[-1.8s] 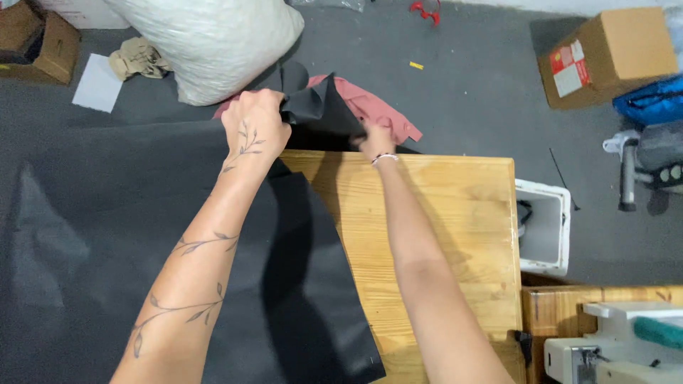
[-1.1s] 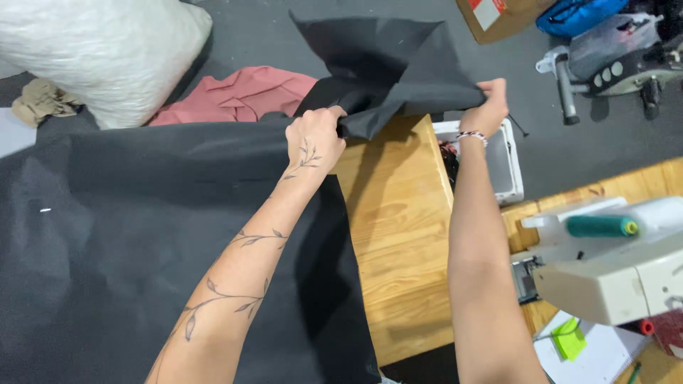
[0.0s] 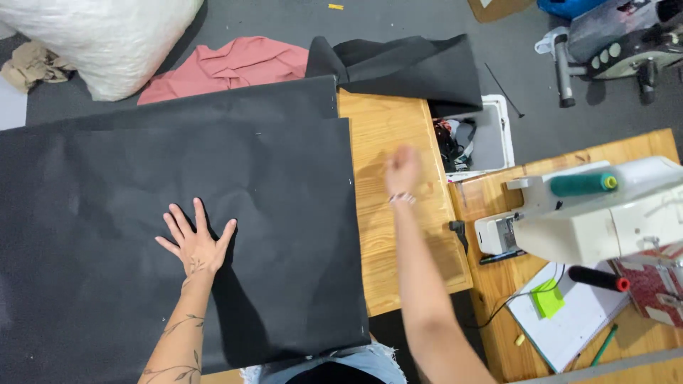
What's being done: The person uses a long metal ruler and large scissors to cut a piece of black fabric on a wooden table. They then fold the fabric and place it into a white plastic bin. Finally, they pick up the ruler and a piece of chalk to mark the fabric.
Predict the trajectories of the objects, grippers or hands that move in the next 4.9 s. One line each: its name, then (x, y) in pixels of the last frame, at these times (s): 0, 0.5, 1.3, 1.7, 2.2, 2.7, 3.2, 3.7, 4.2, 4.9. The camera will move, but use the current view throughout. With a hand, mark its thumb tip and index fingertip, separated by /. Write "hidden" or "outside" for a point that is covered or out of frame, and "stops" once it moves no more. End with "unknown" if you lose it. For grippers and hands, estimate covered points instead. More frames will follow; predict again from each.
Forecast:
large black fabric: (149, 224) (134, 237) (142, 204) (146, 201) (151, 204) (168, 232) (178, 249) (210, 230) (222, 193) (227, 187)
left hand: (232, 222)/(197, 200) (216, 243)/(190, 221) (198, 189)/(175, 169) (192, 186)/(170, 164) (61, 341)/(45, 363) (118, 356)/(110, 376) outside (302, 180)/(290, 160) (316, 152)/(307, 129) (316, 154)/(307, 131)
right hand: (392, 159)/(399, 151) (335, 189)/(341, 182) (331, 178)/(346, 180) (332, 180)/(343, 180) (344, 209)/(363, 199) (377, 229)/(393, 229) (383, 238)/(406, 238) (440, 121)/(441, 124) (447, 60)/(478, 65) (439, 131)/(480, 104)

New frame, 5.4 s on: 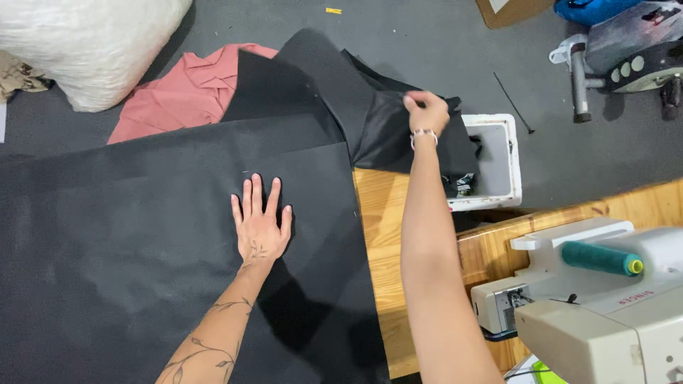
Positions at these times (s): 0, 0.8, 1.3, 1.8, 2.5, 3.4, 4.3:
large black fabric: (165, 261) (165, 256) (168, 252) (170, 255) (175, 261) (154, 295) (154, 295)
left hand: (288, 207)/(278, 180) (288, 207)/(278, 180) (287, 206)/(279, 180) (288, 206)/(279, 179) (289, 208)/(279, 181) (215, 291)/(199, 268) outside
right hand: (405, 98)/(410, 94) (422, 95)/(415, 90) (429, 103)/(433, 106) (425, 103)/(424, 110) (441, 118)/(446, 104) (313, 200)/(327, 169) (338, 183)/(356, 159)

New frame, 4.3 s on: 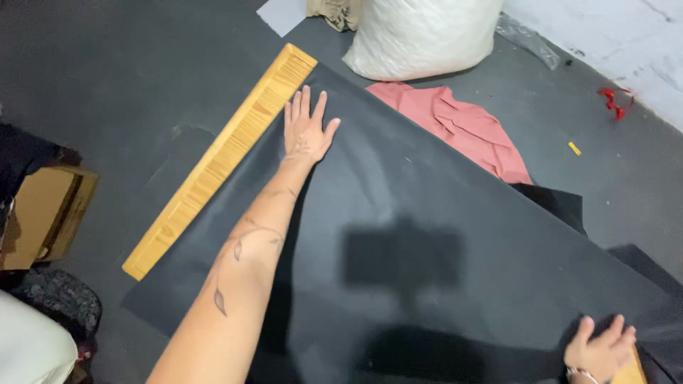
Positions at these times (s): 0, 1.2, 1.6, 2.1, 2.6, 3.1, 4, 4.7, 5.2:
large black fabric: (368, 283) (372, 251) (369, 244) (452, 356) stops
left hand: (337, 120)/(324, 92) (273, 70)/(269, 65) (270, 72)/(270, 67) (299, 124)/(282, 95) (315, 222)/(296, 182) outside outside outside outside
right hand: (588, 320)/(623, 318) (578, 311)/(616, 310) (573, 304)/(614, 304) (573, 301)/(615, 302) (585, 328)/(620, 325) outside outside outside outside

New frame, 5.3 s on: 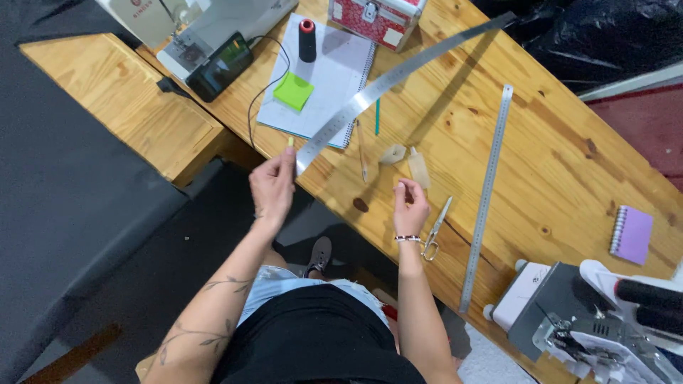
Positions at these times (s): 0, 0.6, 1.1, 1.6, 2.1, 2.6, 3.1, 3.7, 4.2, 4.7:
long metal ruler: (379, 85) (287, 66) (328, 129) (291, 173) (185, 200) (167, 200) (147, 189) (136, 179) (128, 178) (142, 183)
left hand: (289, 148)/(294, 179) (155, 183)/(167, 226) (129, 244)/(127, 275) (82, 217)/(57, 225) (56, 124)/(30, 108) (84, 128)/(52, 109) (93, 149)/(46, 105) (93, 150)/(45, 104) (89, 145)/(40, 99) (88, 148)/(39, 103)
right hand: (401, 185)/(398, 181) (441, 152)/(437, 148) (472, 94)/(411, 54) (390, 143)/(387, 135) (290, 251)/(290, 245) (254, 253)/(255, 248) (239, 241)/(235, 241) (222, 246)/(213, 248) (226, 249)/(230, 247) (187, 214)/(219, 193)

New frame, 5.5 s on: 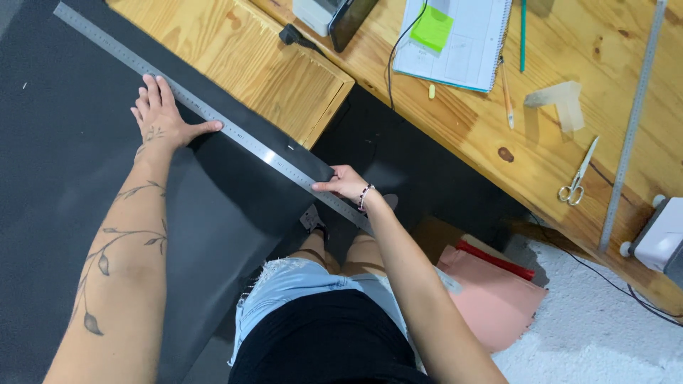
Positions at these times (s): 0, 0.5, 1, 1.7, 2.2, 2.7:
long metal ruler: (269, 156) (267, 152) (248, 141) (234, 136) stops
orange pencil with white tip: (507, 95) (507, 95) (507, 95) (507, 95) (507, 95) (523, 104)
left hand: (224, 126)/(159, 76) (223, 126)/(160, 75) (233, 147)/(207, 124) (344, 159)/(342, 140) (469, 153)/(471, 139) (473, 143)/(474, 133)
right hand: (315, 188)/(318, 178) (367, 239)/(375, 239) (320, 203)/(321, 177) (419, 147)/(417, 143) (496, 108)/(501, 94) (512, 126)/(509, 103)

